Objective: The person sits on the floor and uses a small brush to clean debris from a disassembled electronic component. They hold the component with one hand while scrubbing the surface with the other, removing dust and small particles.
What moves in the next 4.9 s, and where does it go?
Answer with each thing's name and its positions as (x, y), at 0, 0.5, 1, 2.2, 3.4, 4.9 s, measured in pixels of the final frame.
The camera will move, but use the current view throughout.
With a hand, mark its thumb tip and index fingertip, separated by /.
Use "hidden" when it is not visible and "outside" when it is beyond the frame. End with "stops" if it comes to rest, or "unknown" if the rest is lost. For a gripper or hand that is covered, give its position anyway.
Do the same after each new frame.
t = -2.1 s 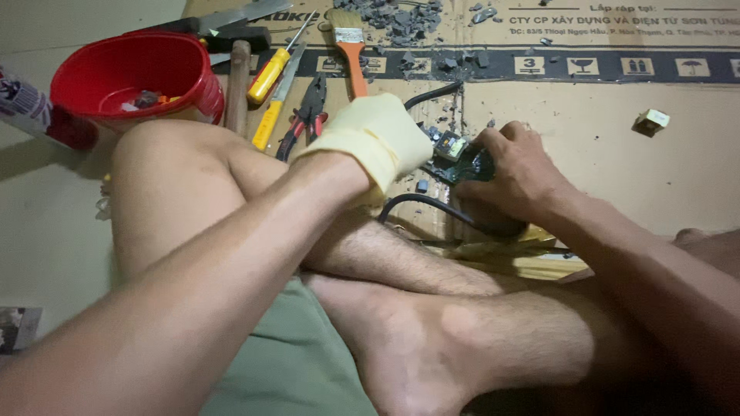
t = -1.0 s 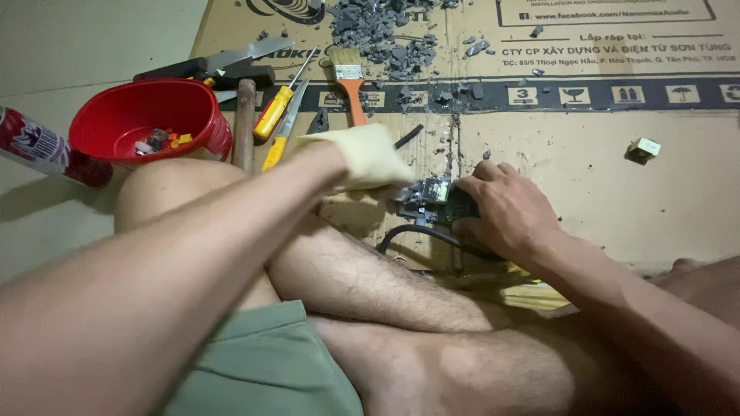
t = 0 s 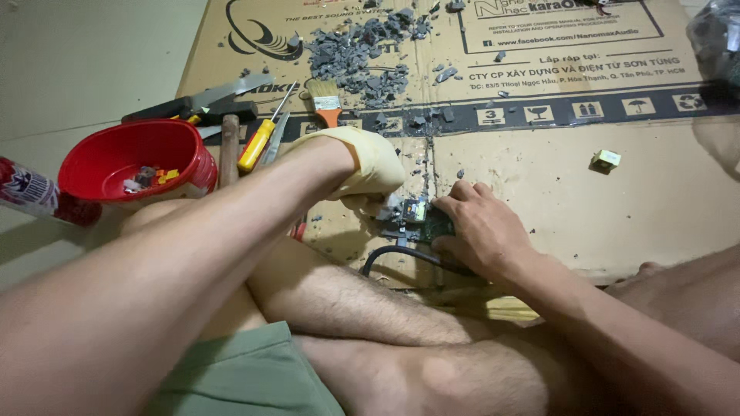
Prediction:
small thin metal hand tool: (382, 210) (385, 210) (382, 212) hidden (395, 188) hidden
left hand: (370, 203)/(360, 212) (383, 205)/(369, 207) (370, 214)/(354, 209) (382, 215)/(368, 211) (380, 215)/(372, 202) (371, 249)/(373, 249)

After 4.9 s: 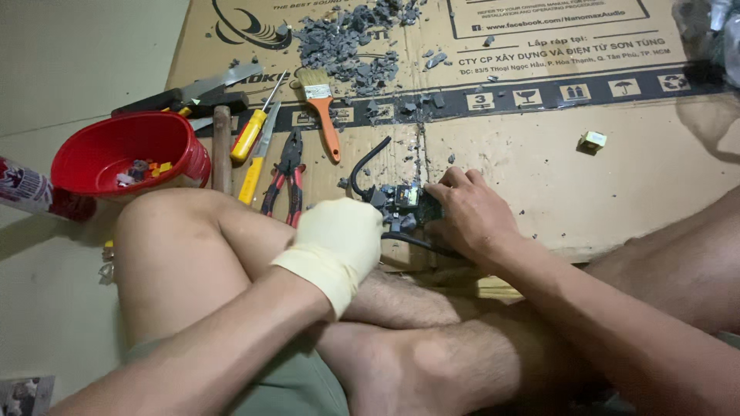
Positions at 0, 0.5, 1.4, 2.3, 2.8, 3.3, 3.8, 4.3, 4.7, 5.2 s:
green circuit board with black cables: (414, 206) (415, 204) (413, 205) (415, 204) (431, 204) (415, 205) stops
left hand: (366, 233)/(368, 232) (366, 203)/(373, 206) (364, 213)/(356, 226) (372, 218)/(369, 223) (412, 210)/(405, 210) (370, 196)/(371, 209) (368, 199)/(370, 207) (363, 208)/(361, 207) (374, 207)/(359, 197) (396, 188)/(383, 192)

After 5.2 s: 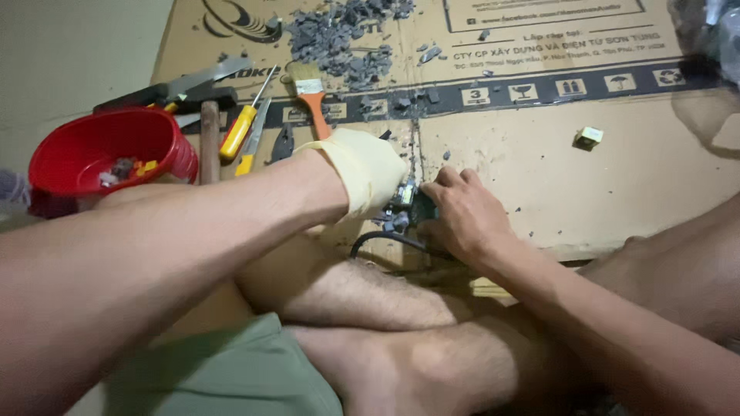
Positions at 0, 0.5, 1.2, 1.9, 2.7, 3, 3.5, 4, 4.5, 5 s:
left hand: (390, 187)/(377, 191) (362, 191)/(344, 192) (383, 176)/(370, 179) (371, 201)/(360, 192) (375, 185)/(360, 186) (382, 173)/(364, 175) (365, 184)/(344, 180) (364, 238)/(356, 223) (354, 210)/(367, 209) (360, 208)/(370, 210)

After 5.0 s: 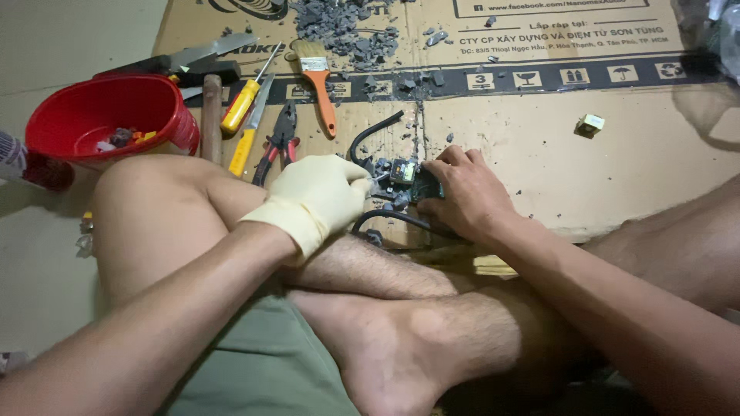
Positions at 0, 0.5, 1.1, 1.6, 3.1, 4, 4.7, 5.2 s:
small thin metal hand tool: (375, 180) hidden hidden hidden hidden hidden (378, 177) (395, 161)
left hand: (365, 182)/(374, 186) (380, 166)/(377, 172) (369, 183)/(382, 183) (371, 201)/(387, 200) (398, 155)/(393, 160) (391, 164)/(373, 170) (375, 162)/(386, 165) (384, 159)/(393, 168)
right hand: (423, 206)/(428, 169) (421, 208)/(427, 173) (412, 210)/(426, 163) (421, 212)/(439, 174) (439, 189)/(440, 176) (450, 189)/(433, 179) (440, 185)/(432, 171) (439, 179)/(443, 156)

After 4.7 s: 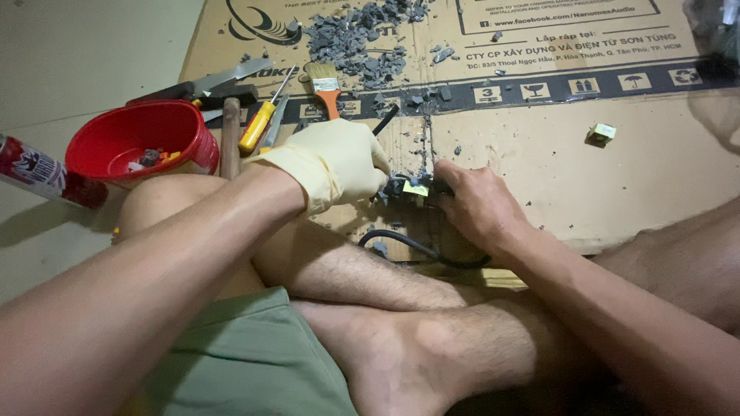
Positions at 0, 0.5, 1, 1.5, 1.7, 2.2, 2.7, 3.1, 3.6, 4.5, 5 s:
green circuit board with black cables: (421, 186) (428, 187) (418, 180) (420, 177) (419, 177) (422, 187) (430, 197) (440, 189) (442, 190) (442, 187) (439, 180)
small thin metal hand tool: (382, 191) (398, 175) (396, 196) (396, 184) (396, 188) (395, 194) (394, 199) (401, 197) (418, 197) (404, 181) (395, 193)
left hand: (377, 177)/(389, 179) (386, 174)/(396, 183) (386, 198)/(388, 212) (384, 185)/(396, 185) (385, 190)/(395, 193) (390, 177)/(386, 184) (377, 201)/(391, 210) (382, 196)/(395, 199) (416, 197)/(415, 197) (388, 185)/(402, 191) (376, 195)/(387, 202)
right hand: (445, 198)/(437, 184) (445, 191)/(448, 169) (424, 179)/(431, 167) (429, 173)/(438, 167) (431, 170)/(437, 164) (428, 181)/(436, 173) (436, 201)/(448, 206) (452, 170)/(435, 197) (444, 175)/(420, 198) (449, 179)/(433, 195) (431, 176)/(471, 183)

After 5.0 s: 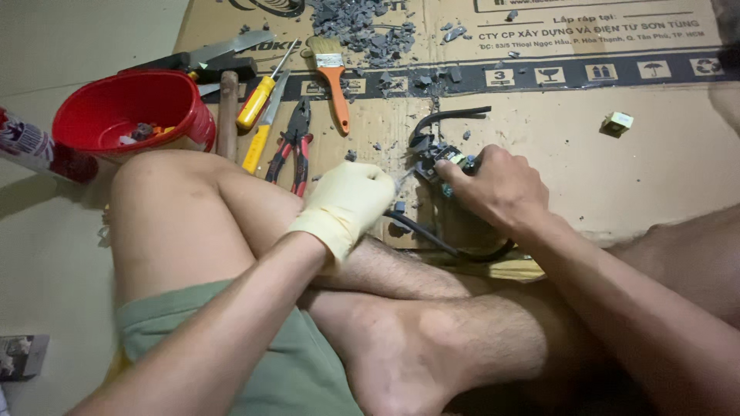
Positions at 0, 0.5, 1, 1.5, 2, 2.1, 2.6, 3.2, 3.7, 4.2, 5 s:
green circuit board with black cables: (446, 165) (439, 158) (431, 179) (421, 186) (422, 185) (422, 183) (426, 183) (427, 184) (426, 185) stops
small thin metal hand tool: (400, 178) (397, 177) (395, 172) hidden hidden hidden hidden hidden (385, 167) (381, 170) (373, 174)
left hand: (380, 179)/(391, 187) (381, 175)/(387, 186) (386, 167)/(384, 172) (399, 146)/(386, 145) (394, 165)/(393, 161) (380, 160)/(380, 155) (386, 166)/(377, 167) (399, 148)/(383, 147) (394, 141)/(385, 132) (409, 157)/(399, 153) (366, 179)/(356, 173)
right hand: (439, 161)/(480, 170) (441, 144)/(465, 160) (438, 177)/(447, 162) (431, 186)/(425, 161) (431, 186)/(421, 151) (431, 184)/(422, 152) (433, 198)/(436, 160) (437, 204)/(445, 169) (436, 206)/(446, 168) (442, 204)/(444, 171) (444, 202)/(443, 170)

